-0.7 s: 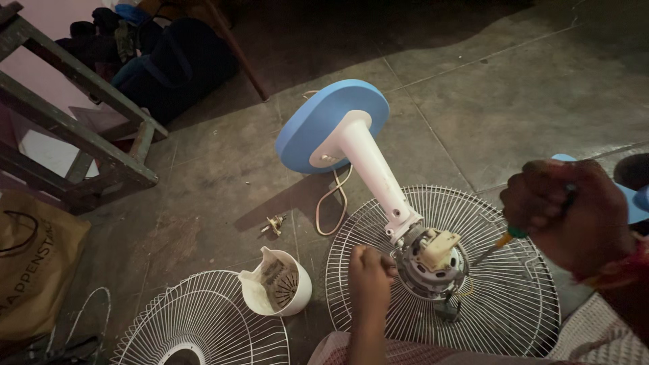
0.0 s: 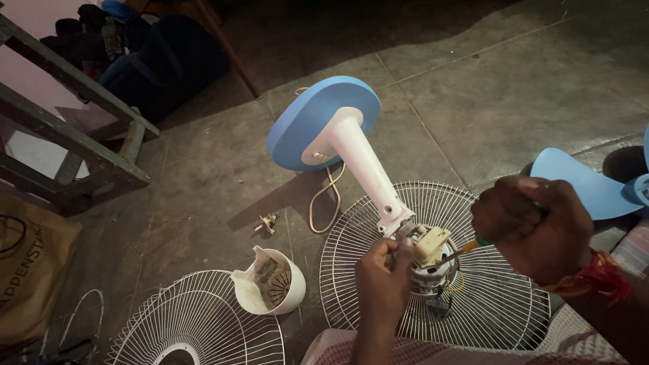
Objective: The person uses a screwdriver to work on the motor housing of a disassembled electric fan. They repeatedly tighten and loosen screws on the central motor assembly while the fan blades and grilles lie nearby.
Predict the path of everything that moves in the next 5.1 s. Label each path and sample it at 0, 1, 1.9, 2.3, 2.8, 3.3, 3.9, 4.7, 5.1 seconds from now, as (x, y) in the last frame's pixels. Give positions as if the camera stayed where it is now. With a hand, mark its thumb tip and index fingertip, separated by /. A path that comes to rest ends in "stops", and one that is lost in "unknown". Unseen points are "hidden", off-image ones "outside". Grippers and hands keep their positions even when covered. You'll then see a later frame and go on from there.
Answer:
green and yellow screwdriver: (477, 242) (453, 243) (438, 231) (437, 234) (443, 237) (445, 241) (439, 223) (557, 260) (485, 250)
left hand: (405, 243)/(411, 254) (435, 256)/(425, 253) (452, 251)/(441, 247) (437, 255)/(440, 253) (451, 250)/(448, 247) (444, 251)/(445, 243) (442, 250)/(438, 241) (431, 261)/(416, 256) (403, 258)/(393, 259)
right hand: (527, 182)/(537, 217) (479, 195)/(491, 236) (449, 167)/(451, 217) (438, 184)/(431, 224) (456, 171)/(470, 219) (459, 163)/(448, 198) (447, 169)/(445, 209) (512, 195)/(511, 216) (442, 259)/(442, 229)

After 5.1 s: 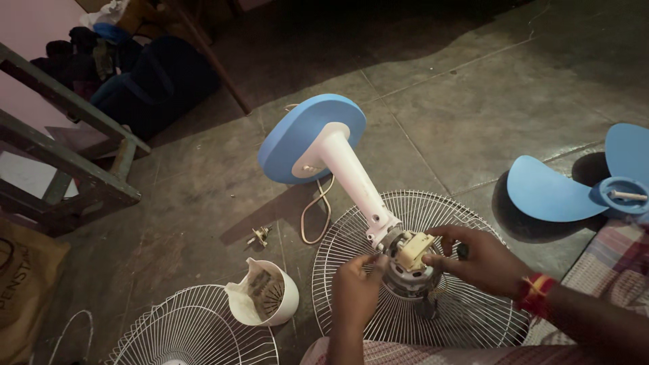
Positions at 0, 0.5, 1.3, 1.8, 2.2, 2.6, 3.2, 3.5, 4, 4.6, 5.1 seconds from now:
green and yellow screwdriver: (463, 251) (445, 258) (457, 264) (432, 306) (451, 269) (449, 244) (448, 240) (446, 240) (445, 241) (444, 238) (460, 242)
left hand: (389, 262)/(381, 264) (385, 269)/(392, 274) (372, 281)/(373, 250) (375, 291)/(391, 258) (375, 271)/(380, 263) (397, 279)/(388, 262) (398, 277)/(381, 255) (398, 276)/(381, 255) (389, 270)/(384, 257) (390, 264)/(387, 260) (389, 271)/(385, 264)
right hand: (425, 261)/(425, 233) (407, 280)/(418, 241) (416, 274)/(408, 251) (403, 316)/(391, 298) (415, 278)/(411, 264) (415, 248)/(417, 238) (419, 249)/(421, 242) (420, 247)/(422, 239) (419, 246)/(417, 239) (413, 248)/(409, 236) (396, 273)/(399, 263)

